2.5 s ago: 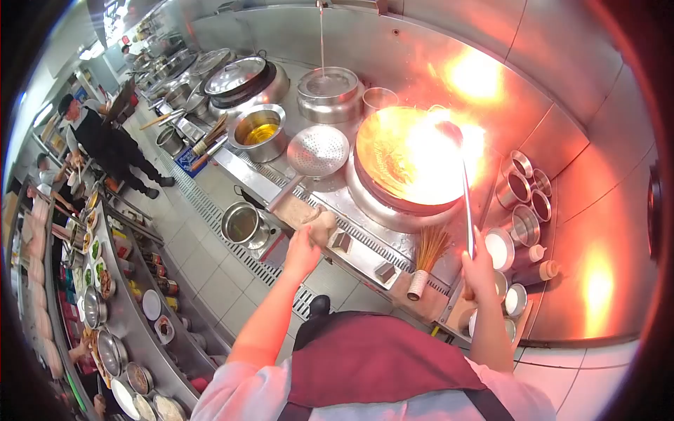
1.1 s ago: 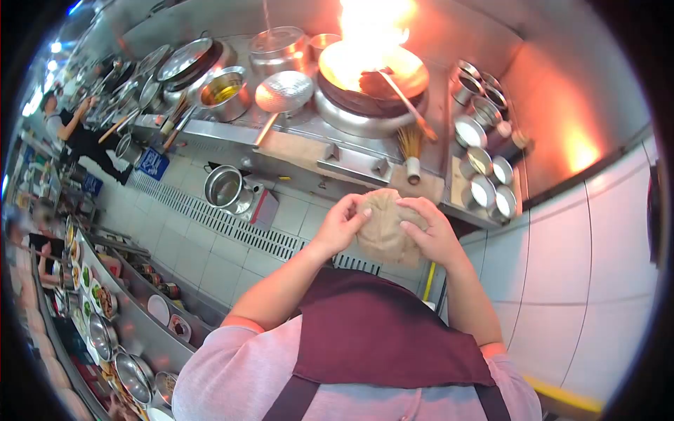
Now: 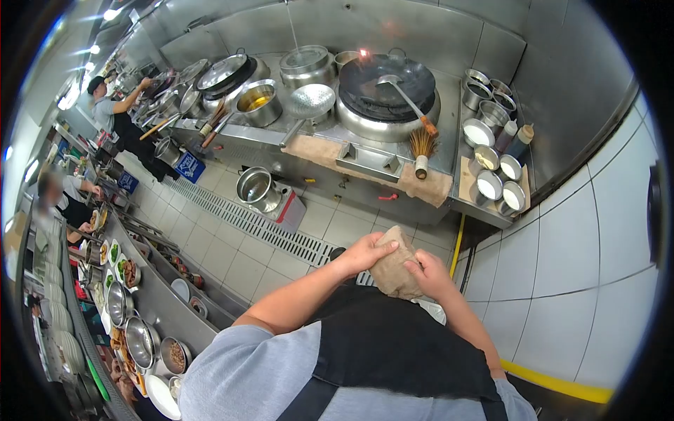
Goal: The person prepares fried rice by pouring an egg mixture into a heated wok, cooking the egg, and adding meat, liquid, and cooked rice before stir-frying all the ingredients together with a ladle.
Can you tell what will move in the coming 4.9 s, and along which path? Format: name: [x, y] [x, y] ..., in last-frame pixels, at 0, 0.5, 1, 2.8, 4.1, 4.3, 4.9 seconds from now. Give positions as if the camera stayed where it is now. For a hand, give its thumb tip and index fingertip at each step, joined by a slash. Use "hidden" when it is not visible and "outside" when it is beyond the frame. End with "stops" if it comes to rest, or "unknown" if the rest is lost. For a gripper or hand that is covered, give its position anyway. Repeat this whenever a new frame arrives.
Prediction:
long steel ladle with wooden handle: [408, 101] [408, 101] [408, 101] [441, 109] [417, 103] [416, 101] [396, 80]
beige cloth: [395, 263] [391, 256] [381, 242] [287, 182] [294, 255] [294, 237] [297, 163]
left hand: [397, 243]/[398, 245] [405, 246]/[390, 242] [363, 219]/[382, 231] [292, 181]/[297, 187] [299, 250]/[297, 249] [284, 264]/[283, 264] [300, 151]/[305, 159]
right hand: [406, 263]/[414, 265] [408, 251]/[408, 255] [393, 228]/[388, 228] [441, 118]/[440, 120] [433, 121]/[438, 118] [430, 117]/[434, 116] [401, 95]/[401, 97]

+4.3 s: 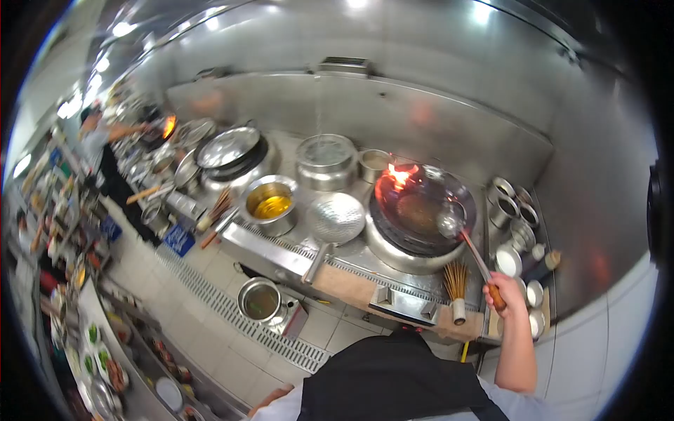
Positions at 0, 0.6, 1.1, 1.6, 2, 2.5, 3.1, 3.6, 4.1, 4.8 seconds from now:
long steel ladle with wooden handle: [473, 253] [449, 218] [490, 242] [484, 259] [495, 248] [442, 232] [382, 253] [388, 262] [408, 261] [432, 232]
black wok: [423, 206] [423, 206] [423, 206] [425, 204] [421, 208] [343, 191] [233, 192] [225, 179] [232, 185] [374, 197]
beige cloth: [310, 368] [328, 310] [411, 251] [416, 247] [419, 248] [347, 237] [229, 231] [223, 205] [233, 205] [350, 240]
left hand: [294, 388]/[291, 386] [333, 297]/[336, 302] [406, 229]/[418, 246] [415, 235]/[420, 239] [411, 232]/[417, 236] [334, 220]/[349, 224] [219, 216]/[226, 218] [212, 192]/[219, 199] [221, 196]/[227, 194] [343, 220]/[344, 231]
right hand: [491, 280]/[490, 273] [452, 235]/[450, 237] [500, 294]/[500, 279] [498, 313]/[497, 299] [512, 309]/[511, 291] [463, 294]/[459, 275] [407, 312]/[403, 295] [407, 324]/[405, 306] [429, 319]/[422, 306] [438, 293]/[439, 289]

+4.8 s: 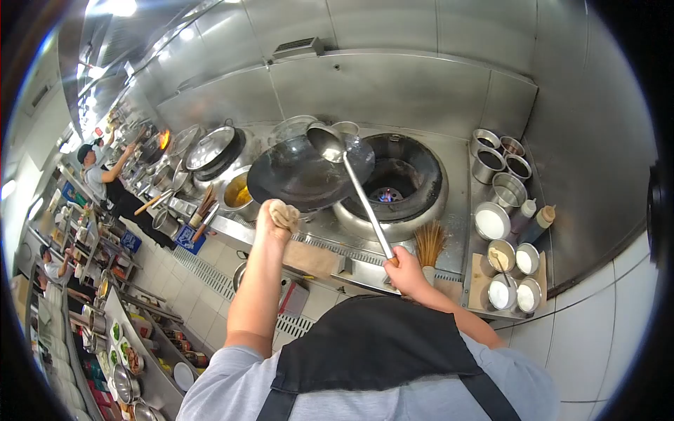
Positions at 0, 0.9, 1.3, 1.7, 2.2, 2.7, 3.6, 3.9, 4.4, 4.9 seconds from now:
long steel ladle with wooden handle: [361, 197] [444, 192] [356, 142] [259, 83] [248, 162] [246, 184] [411, 180] [383, 175] [263, 179] [206, 189]
black wok: [311, 171] [382, 173] [379, 169] [379, 169] [379, 169] [379, 169] [395, 175] [396, 175] [396, 175] hidden
beige cloth: [283, 216] [370, 215] [354, 227] [309, 253] [319, 253] [302, 247] [299, 253] stops
left hand: [274, 198]/[273, 208] [358, 198]/[364, 204] [348, 208]/[357, 218] [312, 260]/[305, 251] [311, 255]/[311, 249] [307, 256]/[298, 240] [383, 209]/[376, 211] [365, 239]/[359, 228] [237, 385]/[236, 385] outside
right hand: [384, 262]/[388, 258] [460, 257]/[459, 254] [382, 187]/[380, 184] [274, 91]/[276, 92] [262, 177]/[264, 179] [256, 197]/[258, 200] [419, 199]/[419, 203] [406, 192]/[398, 198] [275, 180]/[279, 182] [213, 188]/[213, 192]

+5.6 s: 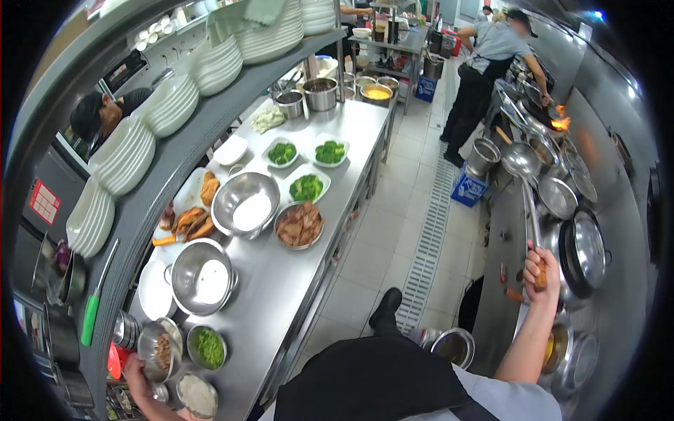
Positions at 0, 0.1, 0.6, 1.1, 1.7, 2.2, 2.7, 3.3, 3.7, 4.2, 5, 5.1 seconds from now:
long steel ladle with wooden handle: [531, 210] [507, 160] [406, 85] [398, 85] [407, 85] [415, 81] [417, 73] [412, 59] [436, 65] [509, 121] [542, 355] [531, 389]
steel bowl of diced meat: [158, 352] [155, 340] [279, 207] [353, 113] [377, 119] [375, 111] [372, 104] [375, 84] [409, 85] [483, 129] [544, 336] [534, 367]
left hand: [140, 361]/[139, 360] [134, 354]/[133, 353] [245, 214]/[243, 213] [332, 107]/[328, 107] [364, 119]/[364, 119] [370, 113]/[371, 115] [367, 106]/[367, 108] [371, 84]/[369, 86] [403, 81]/[401, 83] [480, 122]/[477, 123] [548, 327]/[547, 326] [537, 359]/[537, 357]
right hand: [540, 248]/[531, 243] [522, 192]/[512, 190] [420, 101]/[422, 104] [419, 97]/[421, 99] [426, 90]/[423, 93] [433, 84]/[428, 88] [438, 76]/[433, 79] [439, 63]/[428, 65] [459, 74]/[447, 73] [520, 139]/[509, 136] [513, 378]/[518, 364] [502, 408]/[508, 394]

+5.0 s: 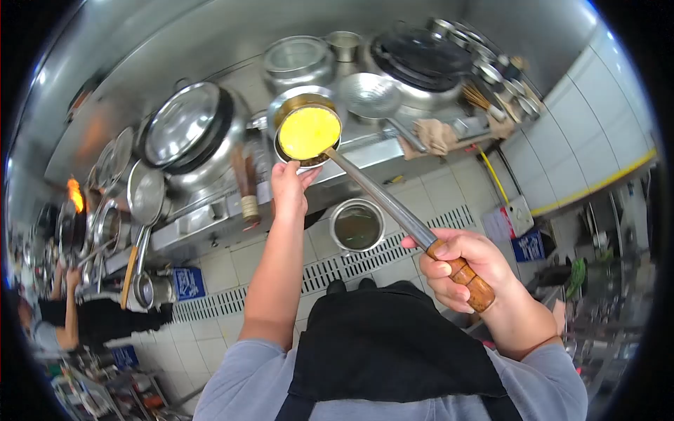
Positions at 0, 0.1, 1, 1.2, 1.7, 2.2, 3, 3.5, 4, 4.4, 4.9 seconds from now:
long steel ladle with wooden handle: [381, 200] [435, 182] [526, 84] [510, 55] [481, 48] [489, 58] [482, 62] [477, 66] [468, 57] [482, 60] hidden
steel bowl of diced meat: [305, 155] [347, 143] [435, 71] [423, 57] [413, 49] [410, 36] [371, 100] stops
left hand: [296, 159]/[295, 161] [339, 149]/[335, 151] [432, 74]/[427, 76] [420, 62]/[416, 65] [408, 56]/[405, 58] [406, 42]/[403, 45] [447, 126]/[448, 132] [470, 168]/[461, 163] [460, 258]/[454, 262] [459, 254]/[450, 262] [540, 265]/[536, 269]
right hand: [445, 248]/[415, 244] [485, 231]/[457, 228] [544, 105]/[535, 106] [530, 75]/[521, 74] [483, 63]/[480, 67] [507, 87]/[500, 84] [505, 86]/[496, 79] [503, 93]/[496, 85] [488, 83]/[481, 74] [471, 78]/[460, 63] [516, 174]/[506, 184]

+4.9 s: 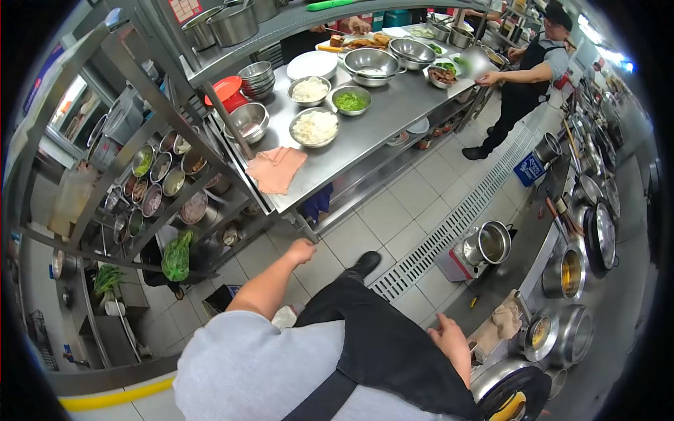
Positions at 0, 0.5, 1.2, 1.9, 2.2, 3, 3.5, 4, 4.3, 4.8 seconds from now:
long steel ladle with wooden handle: hidden hidden hidden outside outside outside [526, 415] [533, 409] outside outside
left hand: [316, 256]/[312, 254] [319, 198]/[311, 196] [320, 211]/[326, 215] [318, 233]/[312, 233] [338, 248]/[332, 245] [400, 254]/[401, 251] [450, 237]/[452, 236] [438, 236]/[438, 232] [449, 247]/[447, 244] [451, 283]/[447, 281]
right hand: [430, 333]/[439, 314] [412, 287]/[421, 275] [320, 204]/[329, 208] [481, 335]/[488, 336] outside outside outside outside outside outside

